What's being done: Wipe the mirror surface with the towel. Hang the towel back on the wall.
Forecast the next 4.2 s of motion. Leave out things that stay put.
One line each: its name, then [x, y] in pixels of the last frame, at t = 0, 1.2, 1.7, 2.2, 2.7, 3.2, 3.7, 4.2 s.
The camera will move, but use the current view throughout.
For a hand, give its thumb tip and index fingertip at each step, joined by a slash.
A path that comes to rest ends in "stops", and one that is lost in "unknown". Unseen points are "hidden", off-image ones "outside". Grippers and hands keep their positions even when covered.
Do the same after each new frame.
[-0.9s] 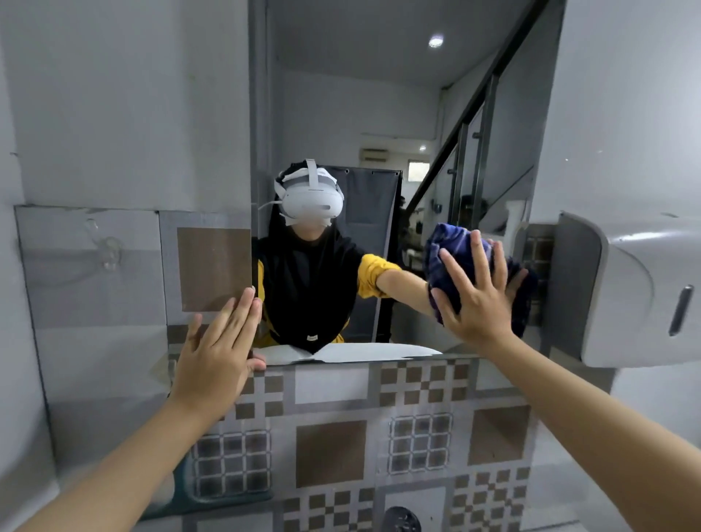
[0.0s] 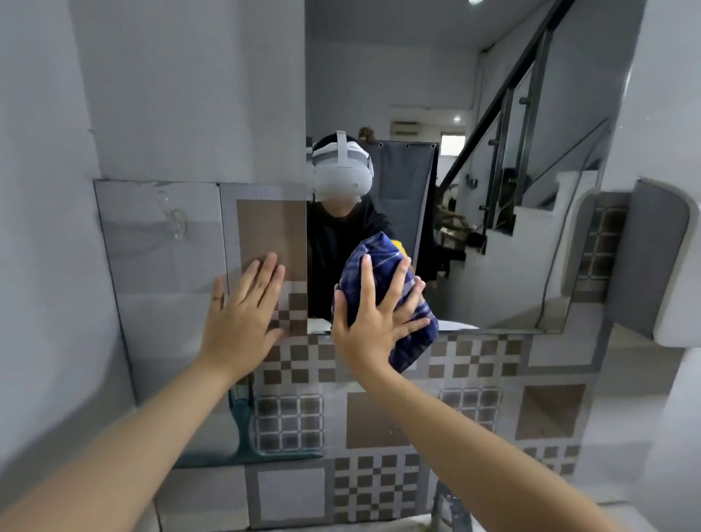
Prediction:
blue plaid towel: [386, 298] [306, 356] [249, 368] [172, 316] [163, 264] [167, 274] [161, 278] [154, 269]
left hand: [283, 336]/[278, 268] [284, 300]/[293, 290] [230, 299]/[241, 279] [116, 244]/[146, 232] [117, 192]/[137, 173] [121, 209]/[153, 212] [149, 213]/[160, 193] [138, 203]/[154, 188]
right hand: [338, 293]/[364, 259] [290, 350]/[288, 308] [246, 322]/[253, 304] [229, 243]/[183, 232] [200, 196]/[171, 171] [186, 208]/[177, 192] [180, 211]/[175, 200] [185, 195]/[175, 200]

